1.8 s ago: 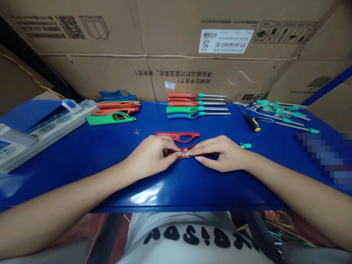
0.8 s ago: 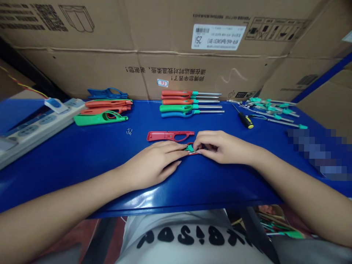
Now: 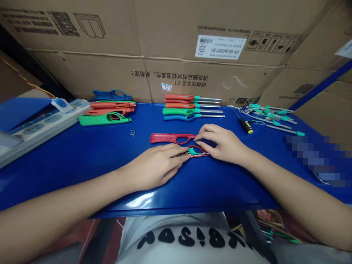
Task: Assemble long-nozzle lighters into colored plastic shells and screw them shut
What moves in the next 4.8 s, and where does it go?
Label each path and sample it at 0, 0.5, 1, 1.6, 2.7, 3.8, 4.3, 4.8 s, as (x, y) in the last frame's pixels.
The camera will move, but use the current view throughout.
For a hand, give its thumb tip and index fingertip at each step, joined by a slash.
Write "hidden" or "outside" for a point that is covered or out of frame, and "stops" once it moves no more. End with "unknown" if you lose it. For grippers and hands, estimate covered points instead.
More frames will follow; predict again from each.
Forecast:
red long-nozzle lighter: (195, 153) (189, 153) (189, 153) (187, 156) (189, 153) (188, 153) (188, 149) (188, 148)
red plastic shell half: (173, 138) (184, 137) (184, 142) (184, 150) (184, 152) (184, 152) hidden hidden
left hand: (181, 166)/(194, 158) (171, 143)/(178, 138) (173, 145)/(181, 135) (178, 152)/(180, 148) (175, 160)/(177, 152) (174, 159)/(176, 153) (179, 153)/(175, 150) (180, 153)/(182, 147)
right hand: (199, 143)/(193, 142) (200, 142)/(200, 141) (199, 141)/(194, 135) (197, 158)/(191, 146) (199, 159)/(189, 145) (198, 158)/(190, 147) (198, 153)/(198, 150) (196, 153)/(196, 148)

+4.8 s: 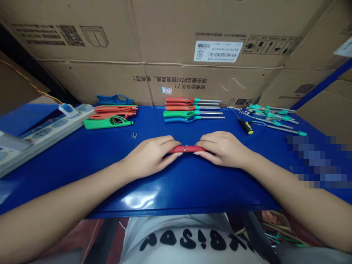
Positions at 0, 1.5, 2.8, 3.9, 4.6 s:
red long-nozzle lighter: (189, 150) (188, 139) (187, 144) (189, 149) (180, 140)
left hand: (181, 154)/(183, 148) (174, 140)/(176, 140) (176, 153)/(180, 143) (181, 158)/(185, 143) (173, 148)/(175, 139)
right hand: (197, 154)/(197, 150) (207, 142)/(207, 140) (206, 144)/(203, 142) (196, 147)/(200, 149) (212, 134)/(211, 133)

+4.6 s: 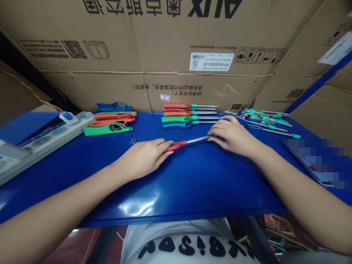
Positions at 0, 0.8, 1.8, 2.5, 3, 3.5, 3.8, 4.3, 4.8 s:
red long-nozzle lighter: (178, 145) (185, 154) (183, 155) (189, 152) (192, 155) (188, 162) (187, 163) (191, 161) (190, 162)
black and yellow screwdriver: (241, 130) (241, 130) (241, 130) (239, 127) (254, 101) (149, 130) (142, 133) (150, 123) (141, 129)
small metal screw: hidden hidden hidden hidden hidden hidden hidden (138, 142) (127, 138)
left hand: (171, 153)/(174, 144) (178, 162)/(181, 153) (179, 163)/(182, 150) (173, 157)/(176, 148) (177, 163)/(180, 153) (178, 171)/(184, 162) (178, 170)/(186, 160) stops
right hand: (209, 138)/(209, 138) (193, 153)/(191, 150) (194, 155)/(194, 154) (238, 132)/(246, 128) (248, 99)/(251, 97) (159, 131)/(159, 129) (152, 133)/(151, 131) (158, 120)/(161, 122) (153, 132)/(152, 125)

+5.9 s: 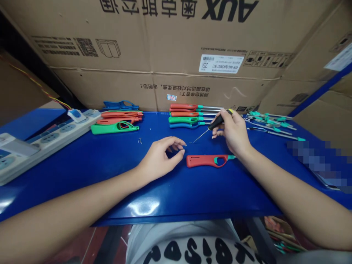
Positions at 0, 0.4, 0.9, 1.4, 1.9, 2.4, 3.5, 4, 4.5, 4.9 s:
black and yellow screwdriver: (218, 121) (217, 122) (218, 122) (219, 124) (220, 123) (218, 123) (214, 130) (211, 132) (208, 132) (202, 130)
small metal screw: (191, 143) (189, 143) (185, 145) (186, 148) (187, 147) (190, 153) (196, 158) (193, 158) stops
left hand: (183, 151)/(186, 148) (183, 153)/(187, 147) (187, 153)/(188, 142) (187, 150)/(189, 150) (188, 150)/(190, 151) (192, 157)/(193, 157) (193, 168)/(198, 153) (192, 168)/(194, 159) (193, 169)/(194, 161) (192, 169)/(193, 163)
right hand: (220, 107)/(219, 116) (220, 109)/(218, 117) (225, 106)/(220, 116) (228, 104)/(222, 117) (229, 105)/(223, 116) (221, 114)/(217, 106) (201, 141)/(213, 111) (198, 145)/(211, 114) (200, 145)/(204, 112) (191, 142)/(190, 117)

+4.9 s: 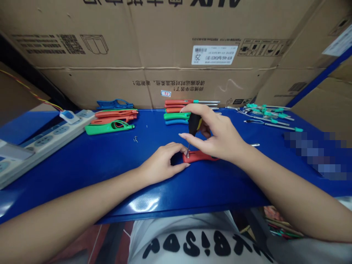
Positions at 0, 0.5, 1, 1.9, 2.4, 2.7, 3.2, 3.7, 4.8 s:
black and yellow screwdriver: (194, 125) (195, 128) (192, 128) (191, 126) (196, 130) (188, 129) (191, 132) (188, 133) (195, 130)
right hand: (184, 138)/(181, 112) (183, 138)/(181, 113) (197, 125)/(181, 107) (190, 128)/(181, 108) (183, 136)/(181, 116) (182, 131)/(173, 117) (178, 136)/(174, 117) (181, 127)/(172, 116) (185, 131)/(181, 115)

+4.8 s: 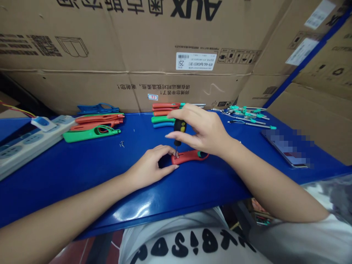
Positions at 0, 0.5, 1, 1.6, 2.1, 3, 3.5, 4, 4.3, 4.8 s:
red long-nozzle lighter: (191, 156) (191, 157) (191, 156) (186, 158) (189, 157) (187, 157) (186, 157) (179, 159) (186, 156) (182, 154)
black and yellow screwdriver: (179, 133) (172, 131) (172, 133) (174, 139) (170, 135) (172, 135) (173, 135) (173, 138) (181, 130) (241, 105)
left hand: (178, 165)/(177, 159) (178, 166)/(178, 158) (177, 166)/(178, 158) (177, 165)/(178, 156) (177, 165)/(177, 158) (177, 165)/(178, 158) (178, 165)/(179, 158) (178, 164)/(178, 158) (180, 167)/(180, 157) (166, 161)/(170, 152)
right hand: (169, 134)/(165, 119) (177, 122)/(156, 114) (172, 128)/(159, 121) (171, 136)/(160, 125) (175, 130)/(154, 123) (175, 129)/(156, 122) (174, 130)/(155, 118) (161, 140)/(158, 128) (168, 126)/(176, 123) (234, 105)/(239, 102)

